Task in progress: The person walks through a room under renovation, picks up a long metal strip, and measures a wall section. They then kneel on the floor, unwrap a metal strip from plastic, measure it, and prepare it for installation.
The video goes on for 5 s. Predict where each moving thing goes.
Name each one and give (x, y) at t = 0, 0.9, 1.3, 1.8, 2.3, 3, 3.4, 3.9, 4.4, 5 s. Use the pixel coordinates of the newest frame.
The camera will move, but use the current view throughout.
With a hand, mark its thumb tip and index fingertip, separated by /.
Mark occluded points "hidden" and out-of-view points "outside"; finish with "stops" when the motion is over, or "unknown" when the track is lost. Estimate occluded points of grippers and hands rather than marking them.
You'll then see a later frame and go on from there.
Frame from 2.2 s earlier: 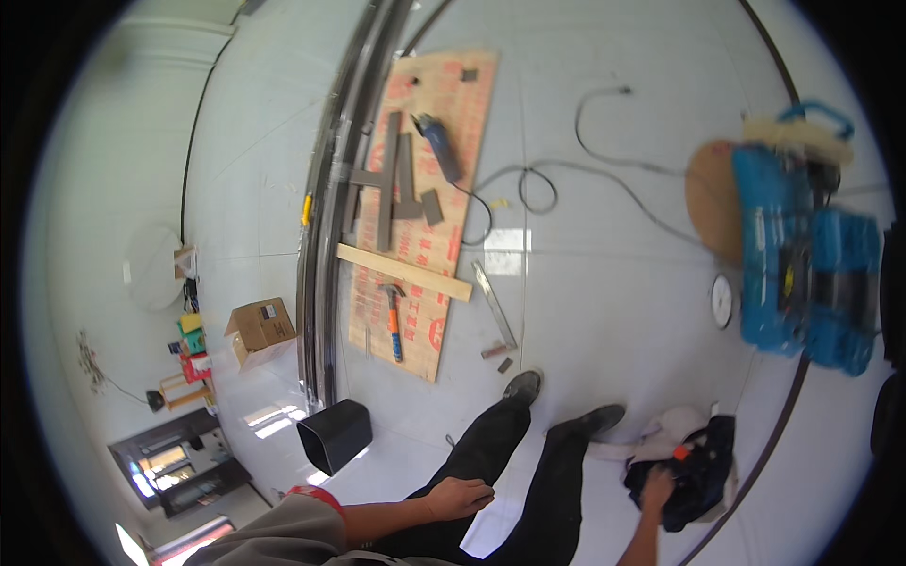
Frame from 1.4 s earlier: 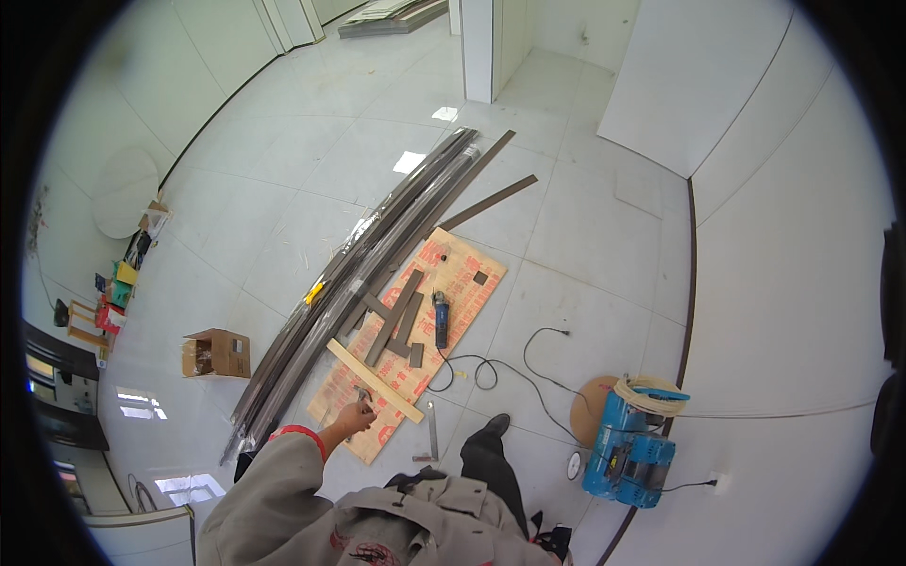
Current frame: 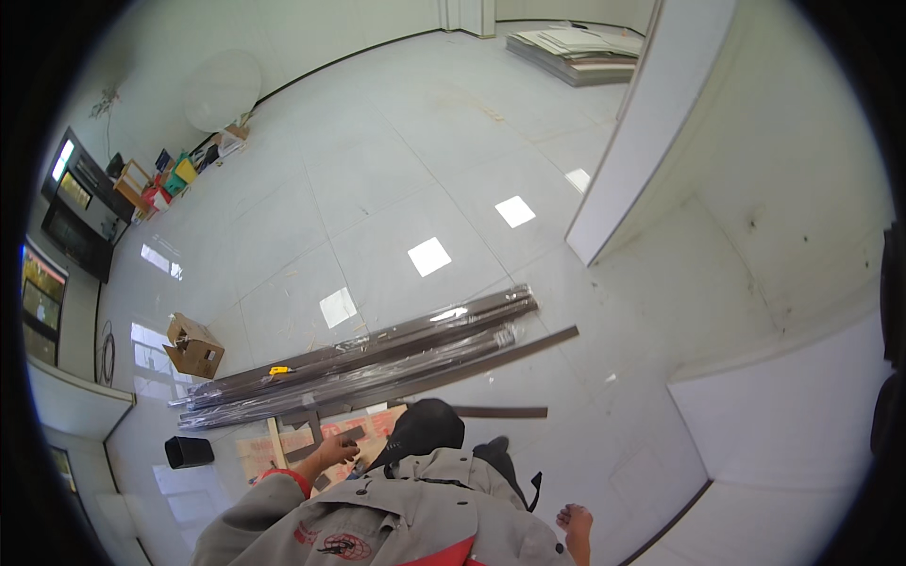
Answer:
left hand: (358, 451)/(356, 452) (403, 183)/(400, 190) (446, 113)/(444, 119) (486, 93)/(482, 98) (520, 43)/(518, 46) (550, 40)/(549, 42) (579, 31)/(578, 33) (598, 39)/(596, 40) (636, 42)/(635, 44) (660, 59)/(659, 60)
right hand: (573, 505)/(568, 507) (557, 236)/(556, 243) (572, 157)/(570, 161) (593, 98)/(592, 102) (599, 87)/(597, 89) (617, 66)/(615, 68) (623, 63)/(622, 66) (642, 63)/(640, 64) (646, 63)/(644, 64) (651, 61)/(649, 62)

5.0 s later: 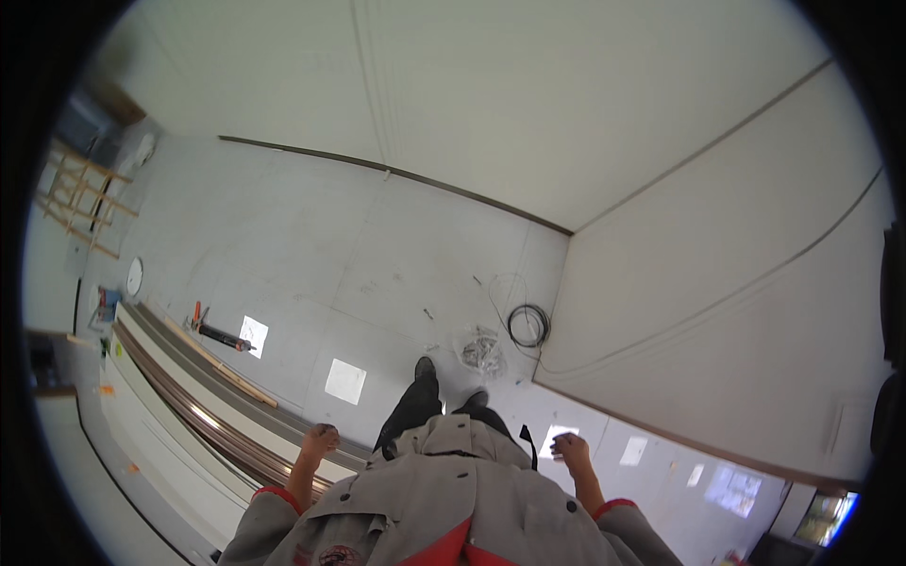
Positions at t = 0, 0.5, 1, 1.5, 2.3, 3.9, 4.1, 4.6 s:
left hand: (334, 431)/(336, 432) (314, 360)/(315, 361) (317, 347)/(317, 349) (327, 393)/(328, 395) (374, 362)/(369, 360) (509, 350)/(502, 343) (483, 361)/(474, 353) (530, 422)/(525, 411)
right hand: (558, 438)/(554, 440) (553, 471)/(547, 472) (545, 447)/(539, 450) (570, 405)/(564, 406) (508, 517)/(502, 513) (451, 519)/(446, 516) (471, 534)/(467, 529) (451, 560)/(447, 558)

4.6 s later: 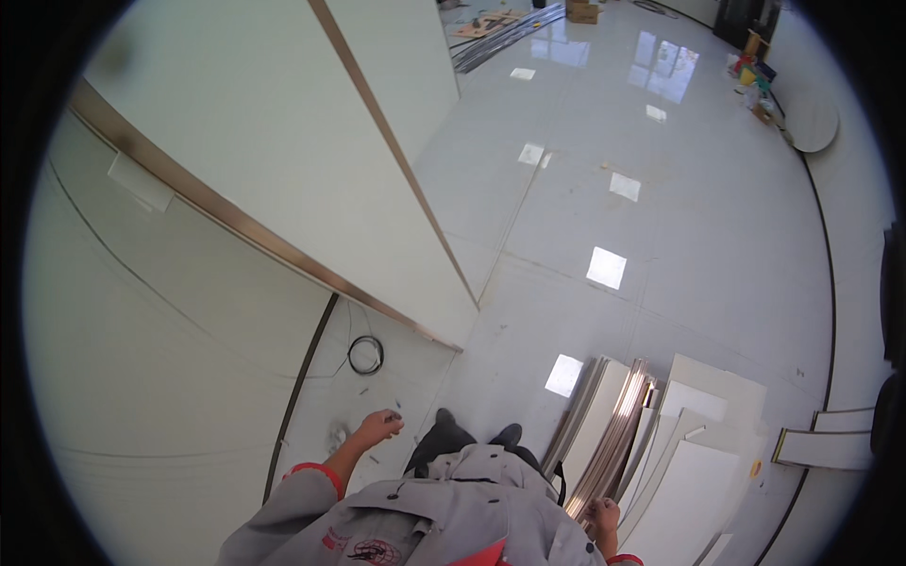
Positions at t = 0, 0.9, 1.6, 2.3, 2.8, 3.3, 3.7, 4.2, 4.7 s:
left hand: (399, 426)/(398, 423) (411, 375)/(410, 377) (345, 417)/(345, 419) (330, 450)/(332, 448) (361, 418)/(363, 415) (367, 440)/(369, 436) (353, 457)/(354, 451) (343, 465)/(343, 463) (375, 393)/(373, 392)
right hand: (595, 499)/(592, 502) (614, 402)/(612, 407) (548, 480)/(544, 482) (484, 558)/(480, 558) outside outside outside (517, 546)/(514, 546) (516, 518)/(518, 518)

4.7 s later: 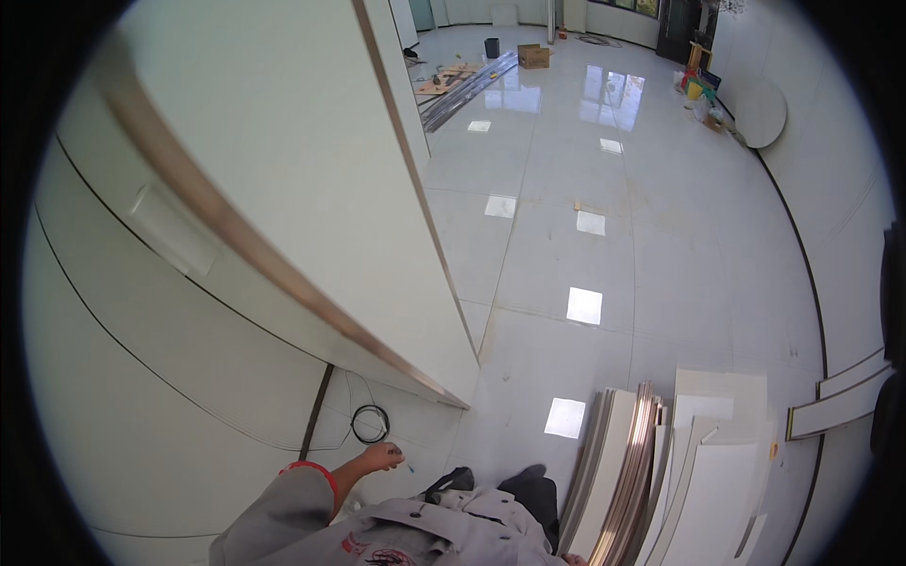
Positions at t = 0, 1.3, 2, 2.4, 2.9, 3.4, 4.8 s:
left hand: (402, 460)/(398, 459) (513, 172)/(507, 181) (530, 125)/(528, 132) (509, 73)/(505, 79) (502, 79)/(502, 83) (467, 53)/(466, 57) (483, 27)/(483, 29)
right hand: (562, 553)/(564, 553) (658, 242)/(657, 246) (608, 93)/(608, 96) (592, 89)/(593, 93) (543, 47)/(543, 49) (526, 50)/(527, 52) (484, 26)/(484, 28)

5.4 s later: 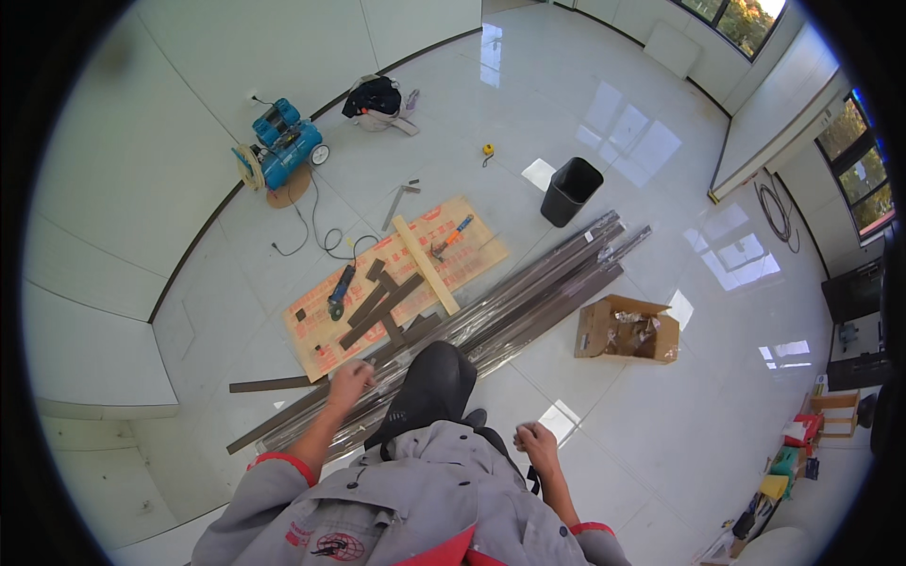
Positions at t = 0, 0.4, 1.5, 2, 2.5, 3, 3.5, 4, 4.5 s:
yellow tape measure: (487, 150) (487, 150) (487, 150) (497, 153) (483, 184) (463, 198) (474, 231) (473, 265) (468, 264)
long brown metal strip: (314, 398) (314, 398) (314, 398) (314, 398) (314, 398) (314, 398) (314, 398) (388, 356) (359, 366)
left hand: (369, 370)/(371, 372) (402, 293)/(399, 293) (507, 193)/(503, 200) (494, 187)/(487, 192) (497, 197)/(500, 206) (471, 199)/(474, 203) (488, 214)/(483, 230) (493, 225)/(490, 242) (481, 236)/(482, 251)
right hand: (522, 429)/(517, 431) (588, 350)/(585, 357) (523, 149)/(521, 145) (503, 161)/(502, 156) (491, 193)/(492, 198) (480, 193)/(470, 200) (439, 247)/(440, 248) (443, 319)/(439, 314) (432, 294)/(433, 296)

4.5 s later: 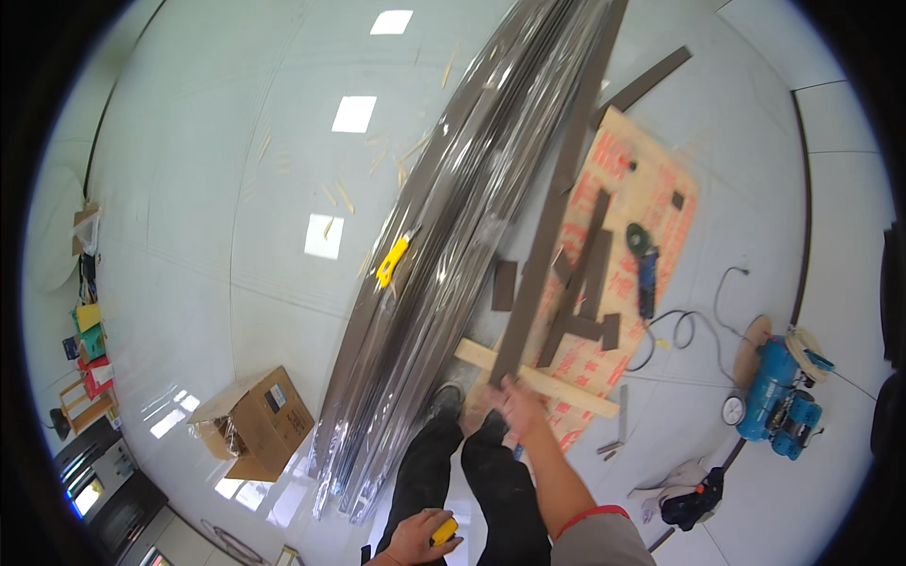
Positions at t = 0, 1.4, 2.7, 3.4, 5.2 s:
yellow tape measure: (444, 531) (42, 243) hidden hidden hidden
long brown metal strip: (562, 177) (266, 51) hidden hidden hidden

